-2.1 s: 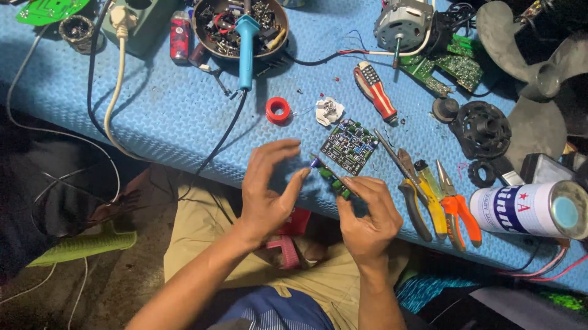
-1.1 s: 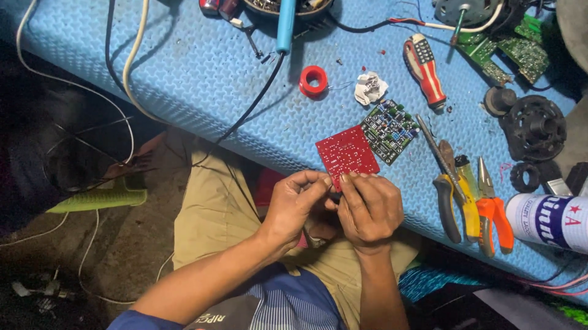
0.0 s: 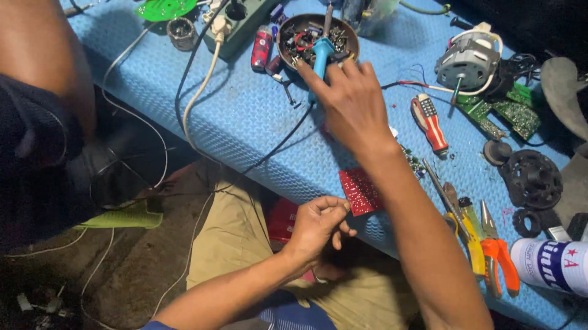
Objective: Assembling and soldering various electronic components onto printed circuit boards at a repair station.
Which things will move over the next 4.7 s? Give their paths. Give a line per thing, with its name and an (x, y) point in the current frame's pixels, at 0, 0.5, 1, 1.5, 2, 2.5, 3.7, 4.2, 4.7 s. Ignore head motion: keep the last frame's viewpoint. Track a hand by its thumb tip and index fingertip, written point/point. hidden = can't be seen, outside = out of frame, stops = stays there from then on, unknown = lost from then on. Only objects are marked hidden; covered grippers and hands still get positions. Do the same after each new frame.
blue soldering iron: (323, 50) (400, 124) (413, 285) (409, 265) (407, 261) stops
right hand: (338, 87)/(304, 62) (389, 147)/(398, 131) (437, 323)/(442, 304) (436, 299)/(438, 283) (437, 293)/(438, 277) (436, 290)/(438, 275) (430, 287)/(430, 275) stops

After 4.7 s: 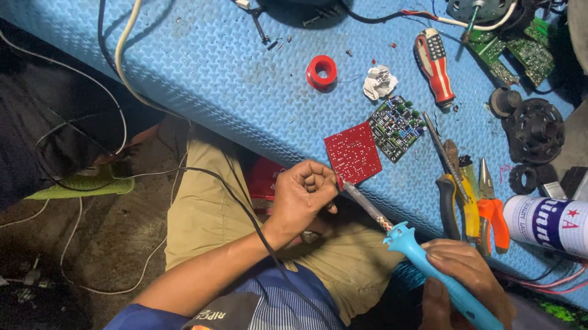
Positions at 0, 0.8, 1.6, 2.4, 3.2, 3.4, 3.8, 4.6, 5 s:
red circuit board: (353, 154) (350, 157) (349, 150) (348, 147) (345, 143) (346, 144) stops
blue soldering iron: (406, 242) (375, 184) (365, 174) (369, 166) (365, 163) (363, 164) (392, 200) (402, 238) (400, 236)
left hand: (335, 184)/(334, 184) (335, 186)/(332, 183) (331, 178)/(330, 175) (335, 174)/(335, 171) (333, 168)/(337, 165) (332, 170)/(337, 168) (332, 172)/(331, 174) (330, 175)/(331, 176) (329, 176)/(331, 177)
right hand: (434, 270)/(431, 259) (361, 200)/(375, 213) (347, 188)/(369, 199) (342, 178)/(369, 189) (341, 178)/(363, 188) (338, 179)/(362, 188) (374, 236)/(393, 232) (422, 264)/(427, 249) (421, 258)/(423, 246)

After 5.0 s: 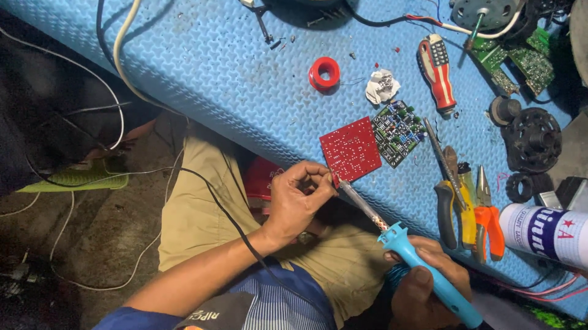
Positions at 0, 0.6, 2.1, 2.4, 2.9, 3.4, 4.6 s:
blue soldering iron: (400, 242) (400, 240) outside outside outside stops
left hand: (330, 179)/(332, 180) (329, 181)/(329, 183) (218, 213)/(219, 216) (241, 209)/(237, 209) (299, 213)/(298, 216) (319, 262)/(323, 259) unknown
right hand: (421, 265)/(423, 253) (419, 269)/(419, 252) outside outside (311, 232)/(298, 217) (433, 228)/(425, 218) unknown

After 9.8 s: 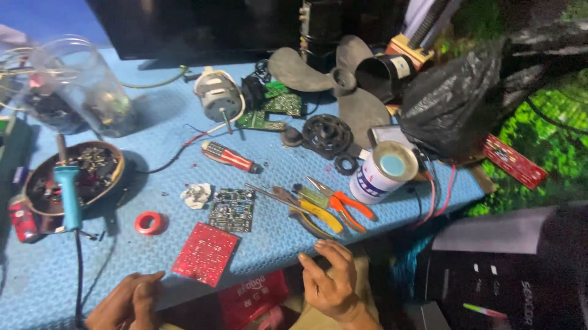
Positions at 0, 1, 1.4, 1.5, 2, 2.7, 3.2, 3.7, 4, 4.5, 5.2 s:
short red wire: hidden hidden hidden hidden hidden hidden hidden hidden (293, 167) (260, 273) (224, 299)
right hand: (311, 258)/(301, 255) (256, 213)/(264, 222) (267, 214)/(275, 224) (272, 214)/(276, 223) (290, 210)/(293, 228) (284, 211)/(293, 230) (282, 215)/(285, 226) (288, 218)/(295, 235) (280, 231)/(282, 235) (259, 266)/(254, 268) (236, 293)/(231, 295)

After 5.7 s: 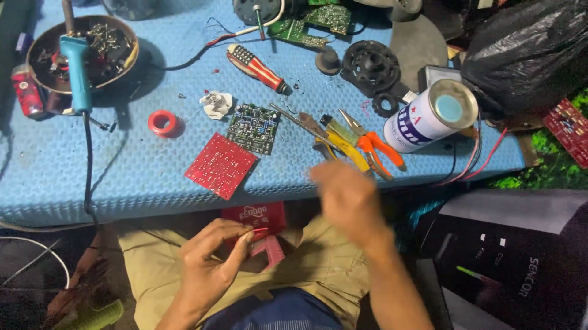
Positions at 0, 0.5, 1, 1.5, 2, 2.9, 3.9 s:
short red wire: (258, 231) (304, 153) stops
short pinkish-red wire: (365, 106) (350, 132) (332, 162) (311, 197) (277, 239) (250, 210) (258, 219)
yellow-green lighter: (339, 129) (339, 129) (339, 129) (339, 129) (339, 129) (335, 124) (281, 231)
left hand: (252, 234)/(251, 235) (292, 163)/(299, 152) (285, 178)/(292, 151) (298, 216)/(300, 206) (277, 254)/(270, 232) (237, 218)/(240, 227) (247, 225)/(249, 233)
right hand: (334, 179)/(314, 176) (366, 113)/(366, 110) (365, 106)/(362, 102) (313, 205)/(319, 188) (299, 234)/(287, 236) (329, 125)/(325, 109) (279, 225)/(265, 224)

